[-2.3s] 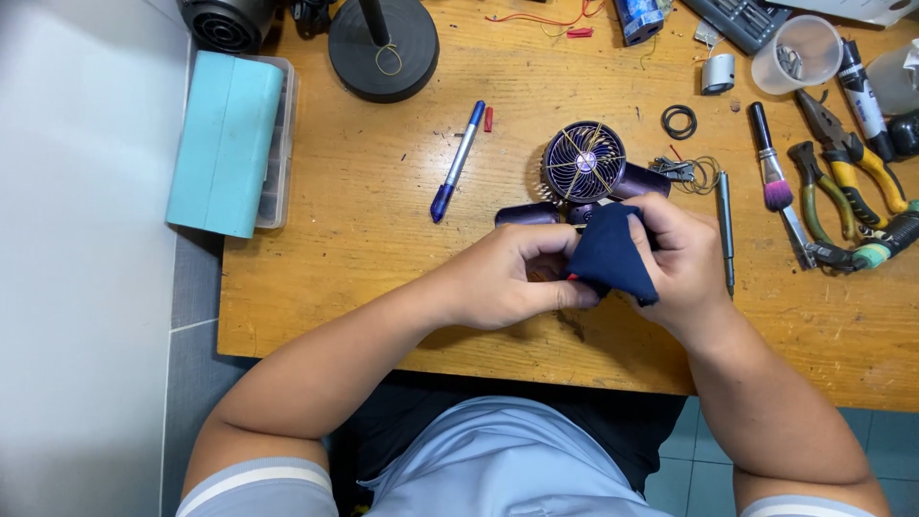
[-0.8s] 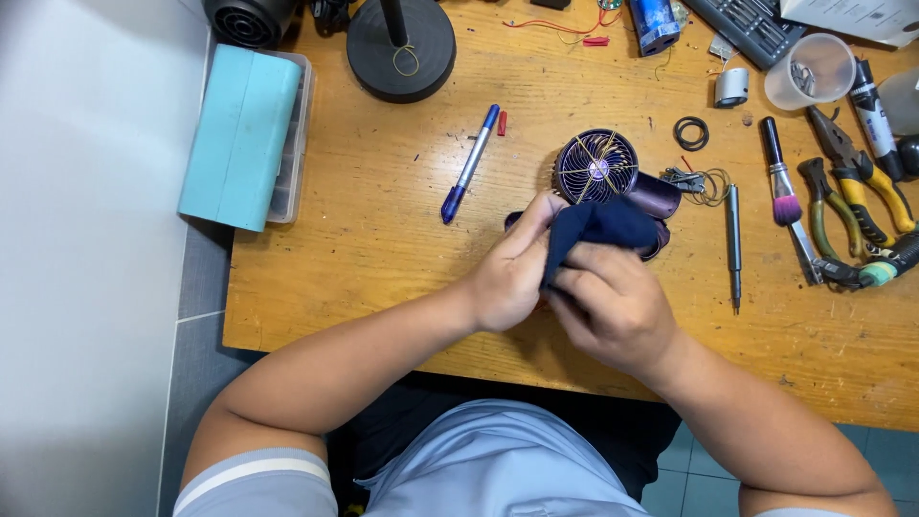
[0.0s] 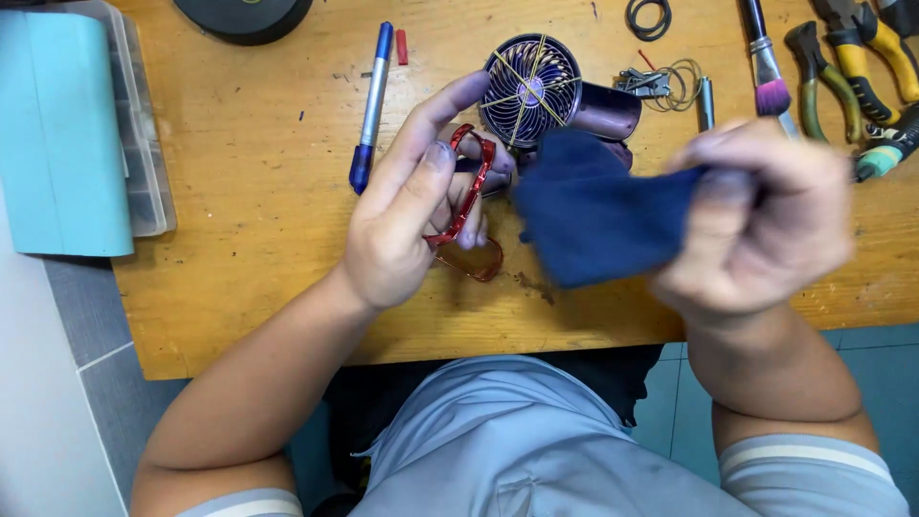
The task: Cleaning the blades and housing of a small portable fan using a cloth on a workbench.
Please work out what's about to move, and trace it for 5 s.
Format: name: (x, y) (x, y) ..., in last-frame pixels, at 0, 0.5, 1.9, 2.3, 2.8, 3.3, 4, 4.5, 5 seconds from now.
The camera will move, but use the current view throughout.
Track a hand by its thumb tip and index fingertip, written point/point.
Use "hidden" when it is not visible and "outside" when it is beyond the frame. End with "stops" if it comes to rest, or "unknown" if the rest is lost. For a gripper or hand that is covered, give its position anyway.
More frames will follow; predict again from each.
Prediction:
dark blue cloth: (596, 215) (689, 133) stops
small purple portable fan: (528, 109) (528, 109) (508, 96) (473, 85) (485, 98) (504, 91) (513, 97) (460, 93) (436, 106)
red oval trim ring: (459, 187) (496, 175) (594, 157) (572, 148) (545, 167) (541, 169) (542, 175) (522, 155) (517, 141)
left hand: (451, 153)/(483, 82) (525, 202)/(502, 127) (539, 199)/(504, 154) (523, 203)/(526, 147) (524, 209)/(543, 166) (532, 205)/(554, 171) (533, 197)/(543, 163) (501, 178)/(519, 134) (498, 178)/(509, 135)
right hand: (698, 174)/(681, 158) (567, 174)/(565, 126) (578, 149)/(550, 139) (563, 156)/(579, 99) (568, 156)/(567, 108) (548, 204)/(549, 118) (551, 215)/(532, 110) (504, 208)/(543, 117) (524, 201)/(542, 130)

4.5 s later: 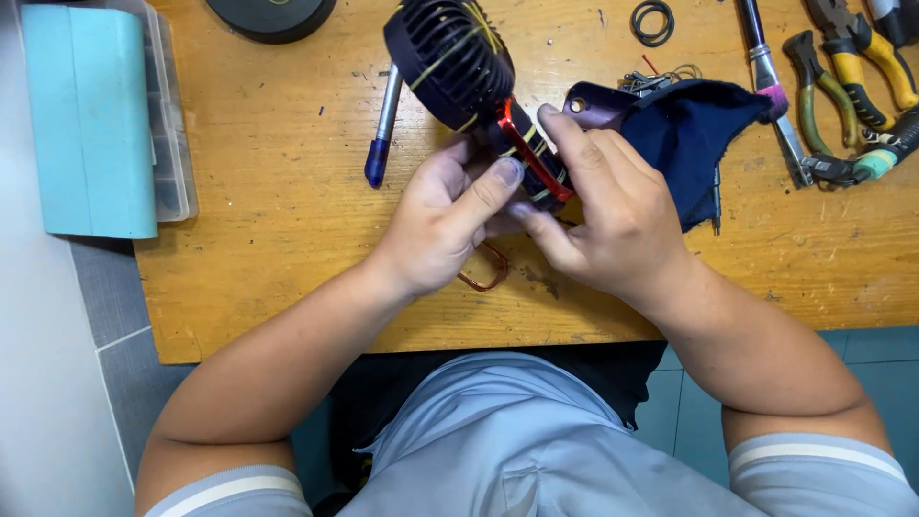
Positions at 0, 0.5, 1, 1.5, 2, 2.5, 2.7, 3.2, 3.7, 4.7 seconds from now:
small purple portable fan: (474, 92) (450, 103) (446, 141) (415, 124) (420, 133) (420, 135) (432, 122) (558, 112) (582, 92) (668, 110)
red oval trim ring: (531, 151) (525, 136) (546, 148) (513, 135) (521, 142) (523, 148) (541, 132) (525, 140) (511, 147) (575, 172)
left hand: (511, 171)/(528, 132) (508, 171)/(519, 132) (507, 204)/(511, 136) (483, 172)/(491, 116) (484, 181)/(488, 125) (487, 184)/(493, 126) (498, 183)/(510, 113) (524, 179)/(534, 145) (531, 189)/(520, 122) (544, 217)/(503, 191)
right hand: (513, 201)/(552, 114) (533, 194)/(551, 126) (562, 207)/(564, 134) (544, 190)/(552, 131) (552, 195)/(575, 149) (560, 199)/(587, 162) (570, 185)/(594, 146) (552, 165)/(553, 143) (566, 154)/(559, 134) (624, 170)/(580, 122)

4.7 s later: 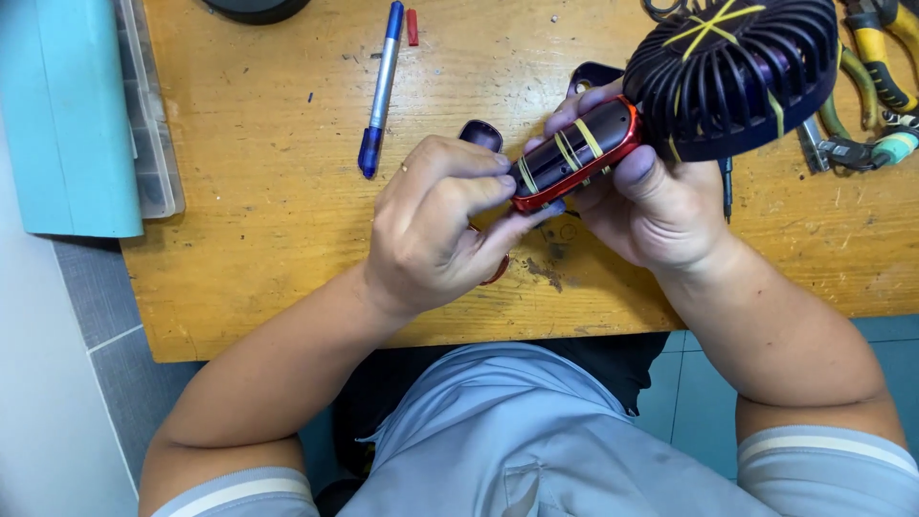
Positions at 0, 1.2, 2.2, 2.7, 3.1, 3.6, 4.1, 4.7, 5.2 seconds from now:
dark blue cloth: (708, 108) (708, 108) (679, 152) (742, 13) (617, 147) (568, 225) (574, 220) (562, 235) (581, 231)
small purple portable fan: (686, 98) (559, 89) (522, 93) stops
red oval trim ring: (580, 165) hidden (531, 195) (531, 195) hidden hidden hidden hidden hidden
red oval trim ring: (495, 270) (495, 270) (489, 203) (446, 170) (505, 218) (600, 232) (638, 173) (540, 218) (541, 179)
left hand: (545, 209)/(501, 183) (525, 177)/(532, 128) (500, 167)/(499, 145) (491, 144)/(491, 132) (525, 187)/(528, 174) (547, 192)/(553, 171) (533, 185)/(545, 134) (512, 200)/(533, 118) (530, 194)/(532, 118)
right hand: (632, 161)/(584, 106) (544, 153)/(562, 104) (676, 101)/(693, 58) (798, 26)/(805, 6) (655, 209)/(665, 196) (573, 187)/(576, 153) (569, 187)/(595, 103) (559, 173)/(567, 131) (563, 151)/(590, 104)

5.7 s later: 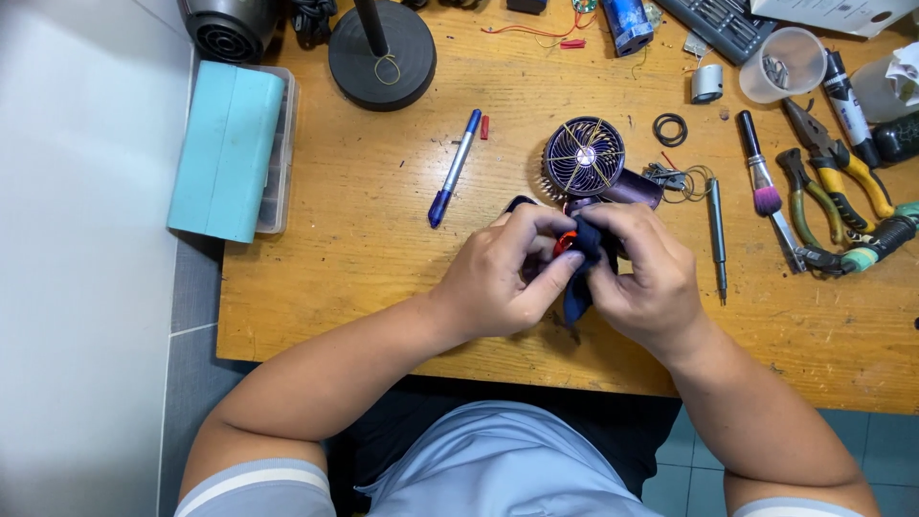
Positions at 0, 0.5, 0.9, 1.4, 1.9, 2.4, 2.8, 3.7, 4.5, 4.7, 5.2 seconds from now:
dark blue cloth: (589, 261) (581, 240) (581, 243) (587, 230) (610, 229) (606, 239) (608, 217) (606, 224) (596, 235) (588, 245) (592, 261)
red oval trim ring: (566, 243) (565, 242) (565, 241) (564, 240) (585, 264) (573, 230) (614, 252) (612, 267) hidden hidden hidden
left hand: (572, 264)/(575, 229) (572, 271)/(567, 253) (573, 261)/(571, 253) (569, 254)/(570, 263) (582, 283)/(579, 289) (545, 219)/(559, 239) (582, 281)/(587, 281) (581, 286)/(585, 279) (579, 273)/(581, 261) (585, 277)/(580, 273) (583, 300)/(555, 298)
right hand: (589, 238)/(583, 221) (607, 240)/(583, 242) (598, 238)/(584, 247) (607, 231)/(601, 246) (590, 217)/(605, 200) (606, 234)/(599, 219) (601, 201)/(594, 192) (600, 238)/(597, 241) (584, 228)/(586, 235) (554, 246)/(570, 214) (570, 242)/(577, 223)

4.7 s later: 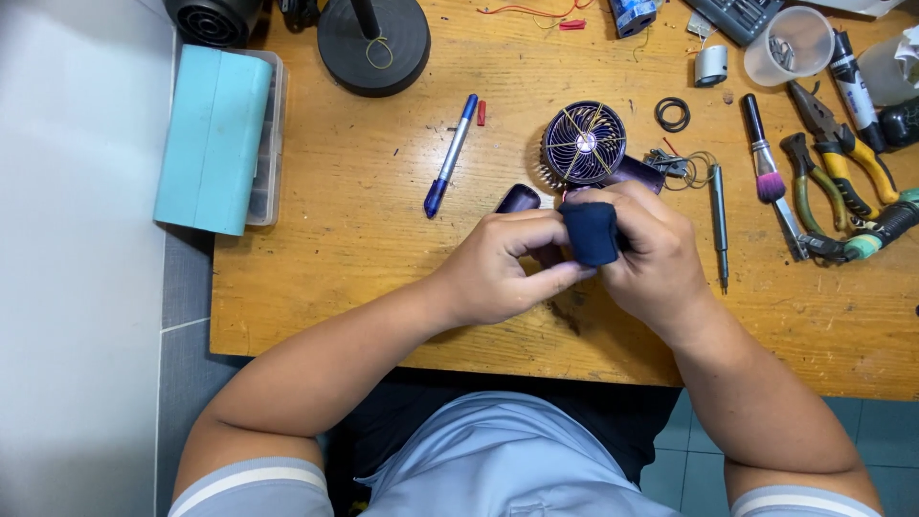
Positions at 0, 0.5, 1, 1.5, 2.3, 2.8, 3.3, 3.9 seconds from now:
dark blue cloth: (590, 233) (594, 249) (584, 215) (611, 183) (598, 219) (617, 210) (601, 212) (624, 229)
red oval trim ring: hidden hidden hidden (560, 197) (576, 242) (611, 254) (595, 253) (610, 277)
left hand: (587, 266)/(582, 262) (585, 289)/(556, 287) (563, 249)/(556, 247) (544, 220)/(554, 217) (573, 263)/(573, 263) (588, 285)/(598, 262) (586, 289)/(579, 265) (587, 284)/(580, 273)
right hand: (554, 234)/(571, 200) (571, 229)/(579, 210) (605, 219)/(601, 178) (652, 189)/(630, 162) (596, 210)/(620, 185) (594, 207)/(608, 196) (602, 216)/(592, 210) (612, 204)/(615, 197)

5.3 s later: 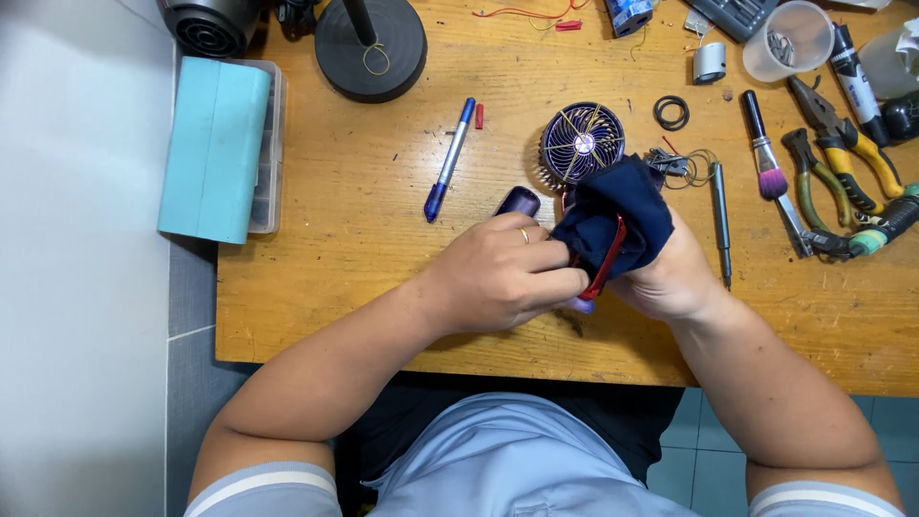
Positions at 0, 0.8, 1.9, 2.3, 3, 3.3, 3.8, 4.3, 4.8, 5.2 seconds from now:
dark blue cloth: (617, 218) (627, 218) (597, 232) (560, 224) (559, 209) (565, 194) (554, 211) (551, 207) (596, 210) (689, 173)
red oval trim ring: (603, 258) (586, 212) (589, 244) (590, 256) (524, 212) (499, 196) (524, 236) (575, 257) (586, 239) (595, 224)
left hand: (588, 301)/(575, 280) (565, 245)/(581, 239) (574, 260)/(576, 194) (530, 200)/(529, 202) (535, 206)/(547, 189) (521, 189)/(534, 201) (546, 237)/(549, 196) (538, 227)/(548, 242) (569, 264)/(587, 250) (568, 263)/(559, 282)
right hand: (581, 222)/(575, 196) (580, 234)/(585, 201) (615, 213)/(600, 206) (600, 288)/(560, 243) (578, 237)/(592, 218) (575, 231)/(589, 217) (578, 242)/(570, 218) (578, 239)/(566, 211) (644, 212)/(631, 189) (686, 205)/(684, 198)

